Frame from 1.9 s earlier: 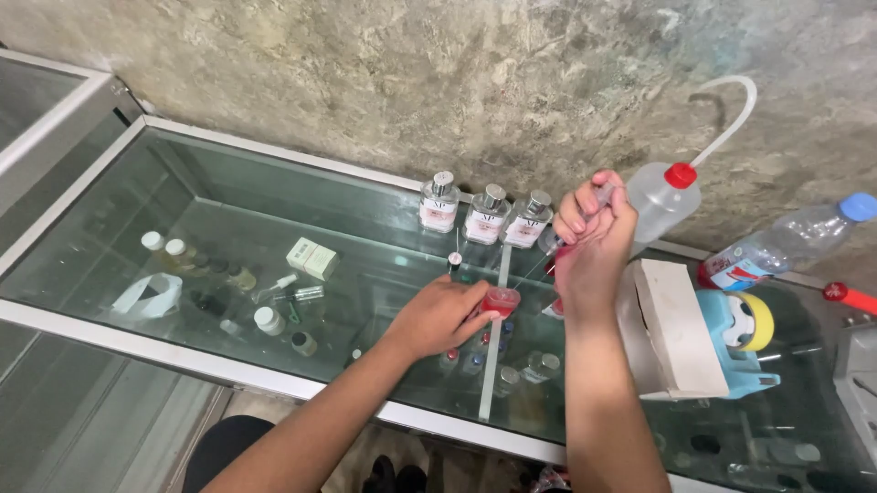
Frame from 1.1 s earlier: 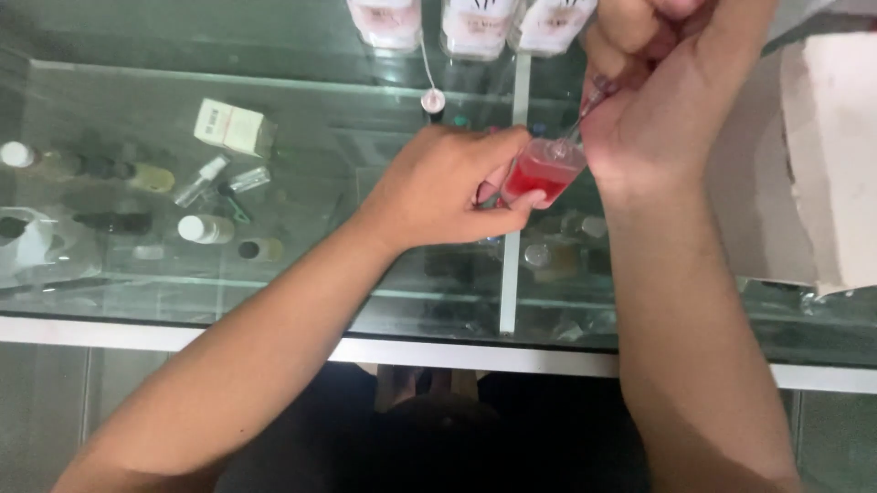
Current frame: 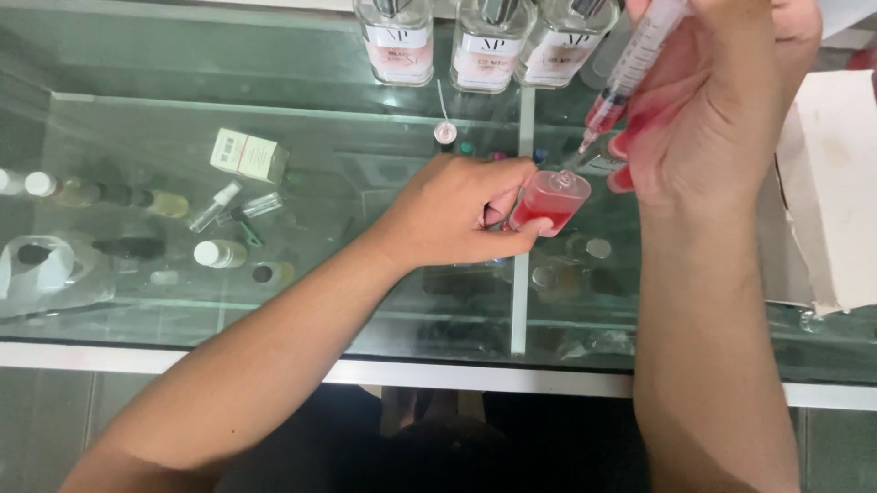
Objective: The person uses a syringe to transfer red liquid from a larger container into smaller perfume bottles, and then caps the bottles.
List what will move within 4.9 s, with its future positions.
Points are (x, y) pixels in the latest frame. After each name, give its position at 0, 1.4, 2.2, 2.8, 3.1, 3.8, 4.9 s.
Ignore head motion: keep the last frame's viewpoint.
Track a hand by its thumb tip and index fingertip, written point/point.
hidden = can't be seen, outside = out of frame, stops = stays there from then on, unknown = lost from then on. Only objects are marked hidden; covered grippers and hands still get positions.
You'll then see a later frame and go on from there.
small open bottle of red liquid: (550, 203) (548, 213) (551, 212) (551, 214) stops
clear plastic syringe with needle: (633, 66) (676, 57) (685, 76) (677, 82) (702, 80) (693, 44) (751, 42)
right hand: outside/(690, 3) outside outside outside/(771, 7) outside outside outside

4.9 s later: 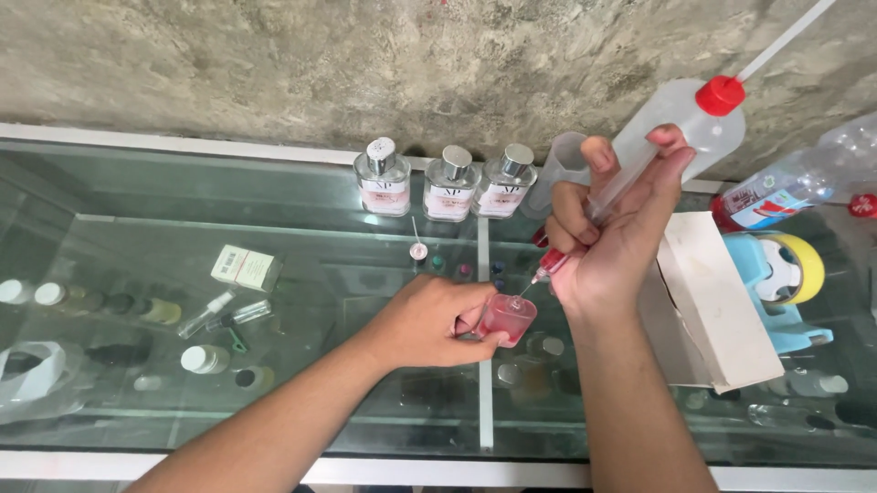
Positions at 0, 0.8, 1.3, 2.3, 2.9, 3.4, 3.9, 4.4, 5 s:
small open bottle of red liquid: (506, 319) (507, 320) (506, 320) (499, 316) (505, 312) (506, 314) (506, 316) (505, 308) (503, 299)
clear plastic syringe with needle: (600, 208) (602, 215) (592, 223) (574, 201) (580, 194) (601, 202) (606, 220) (588, 223) (574, 211)
left hand: (495, 337)/(460, 325) (497, 339)/(460, 326) (502, 338)/(461, 330) (491, 335)/(460, 322) (506, 330)/(472, 327) (509, 329)/(485, 320) (506, 333)/(475, 326) (502, 329)/(479, 320) (498, 318)/(476, 311)
right hand: (685, 151)/(647, 156) (641, 167)/(642, 172) (626, 182)/(645, 169) (606, 162)/(578, 170) (617, 162)/(572, 159) (649, 154)/(580, 176) (673, 157)/(600, 183) (625, 174)/(607, 173) (618, 180)/(588, 187)

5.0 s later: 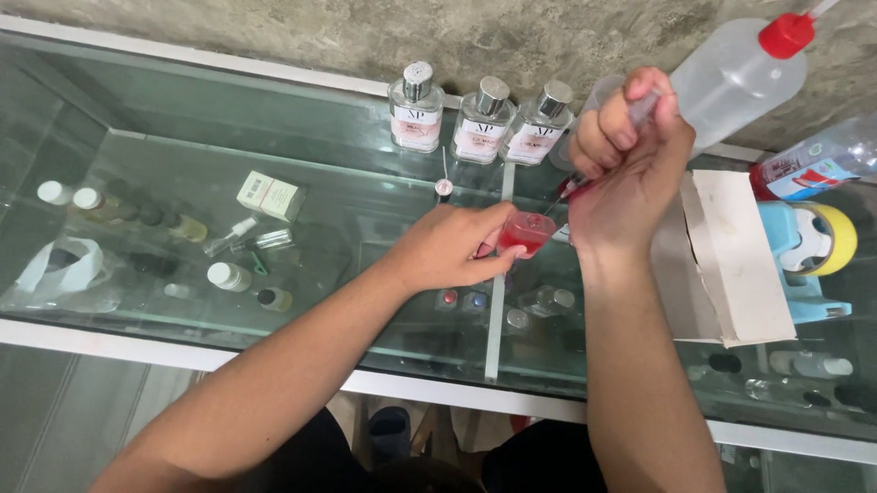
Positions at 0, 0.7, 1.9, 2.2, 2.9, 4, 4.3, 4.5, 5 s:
small open bottle of red liquid: (523, 234) (526, 232) (515, 214) (515, 213) (514, 209) (522, 222) (535, 198) (545, 194) (536, 201)
clear plastic syringe with needle: (614, 134) (650, 155) (655, 215) (665, 217) (699, 276) (751, 223) (772, 285) (688, 318) (592, 304)
left hand: (517, 252)/(496, 244) (516, 251)/(494, 242) (505, 236)/(488, 229) (506, 237)/(487, 229) (509, 232)/(486, 225) (517, 246)/(499, 233) (532, 222)/(518, 203) (540, 218)/(528, 193) (522, 224)/(518, 180)
right hand: (665, 101)/(631, 110) (717, 129)/(674, 125) (714, 210)/(677, 194) (731, 214)/(686, 203) (815, 316)/(691, 280) (858, 237)/(803, 219) (870, 350)/(833, 290) (728, 362)/(714, 318) (586, 349)/(576, 334)

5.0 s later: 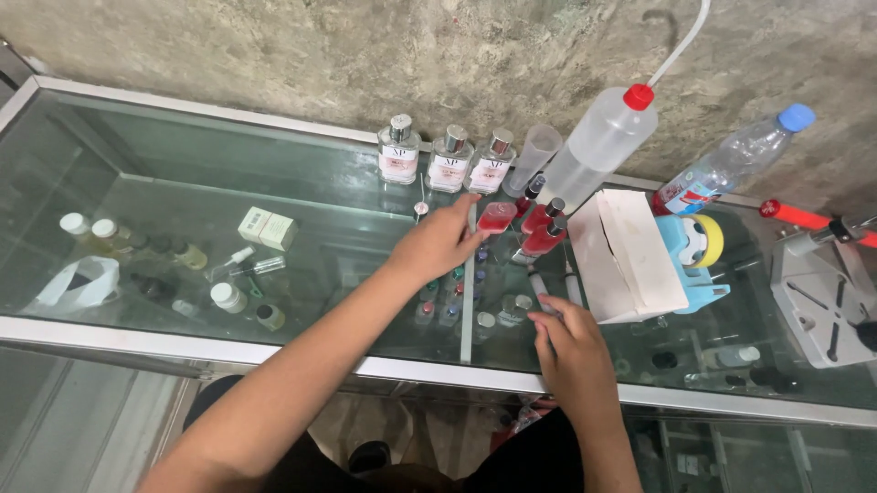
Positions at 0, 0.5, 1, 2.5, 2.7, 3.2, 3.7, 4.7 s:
clear plastic syringe with needle: (543, 296) (545, 297) (545, 297) (545, 297) (545, 297) (545, 297) (545, 297) (529, 323)
left hand: (484, 233)/(479, 202) (318, 250)/(327, 260) (231, 264)/(238, 258) (419, 275)/(428, 243) (219, 229)/(189, 202) (429, 273)/(442, 246) (368, 260)/(373, 255) (495, 230)/(485, 211)
right hand: (539, 326)/(531, 316) (461, 288)/(488, 258) (405, 267)/(438, 237) (495, 311)/(500, 340) (491, 313)/(499, 345) (495, 308)/(504, 340) (502, 318)/(502, 327) (524, 328)/(521, 308)

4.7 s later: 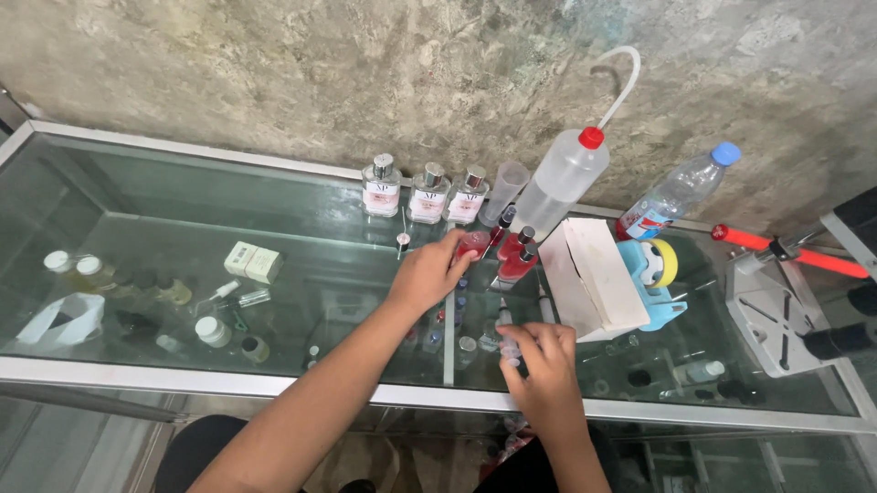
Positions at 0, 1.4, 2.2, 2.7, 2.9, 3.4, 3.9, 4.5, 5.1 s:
small open bottle of red liquid: (471, 246) (472, 270) stops
clear plastic syringe with needle: (508, 342) (524, 199) (521, 211) (520, 207) (520, 207) (526, 206) (515, 197) (516, 208) (526, 205)
left hand: (474, 256)/(464, 240) (467, 280)/(460, 267) stops
right hand: (503, 347)/(499, 328) (544, 174)/(530, 181) (541, 171)/(536, 208) (550, 176)/(529, 197) (549, 173)/(534, 200) (543, 171)/(534, 199) (538, 170)/(517, 174) (532, 173)/(534, 205) (540, 173)/(534, 196)

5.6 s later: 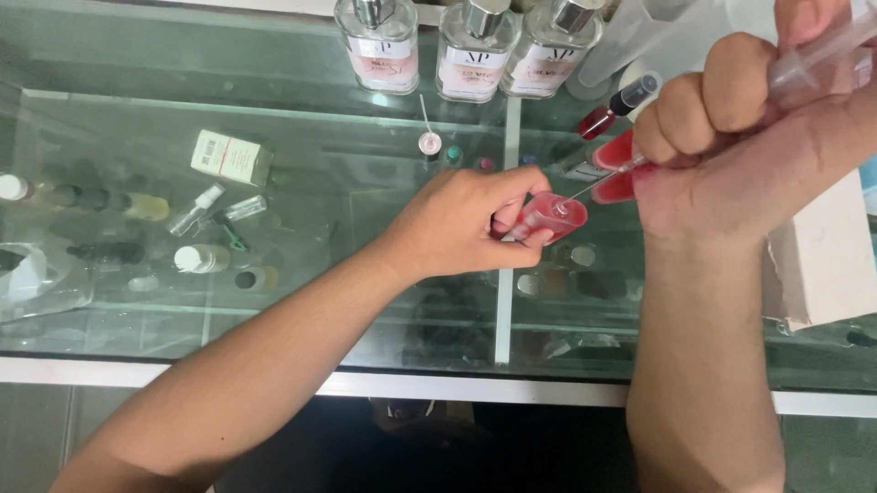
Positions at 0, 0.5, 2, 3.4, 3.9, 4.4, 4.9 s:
small open bottle of red liquid: (548, 219) (544, 212) (569, 279) stops
clear plastic syringe with needle: (733, 104) (773, 73) (698, 393) (667, 389) (653, 401) (635, 415) (688, 371)
left hand: (542, 239)/(529, 217) (537, 231)/(530, 208) (708, 335)/(712, 415) (663, 364)/(669, 428) (654, 374)/(654, 440) (653, 405)/(639, 468) (472, 362)/(487, 295)
right hand: outside/(776, 60) outside (625, 446)/(651, 458) (616, 471)/(631, 479) outside (592, 482)/(608, 489) (688, 434)/(689, 416)

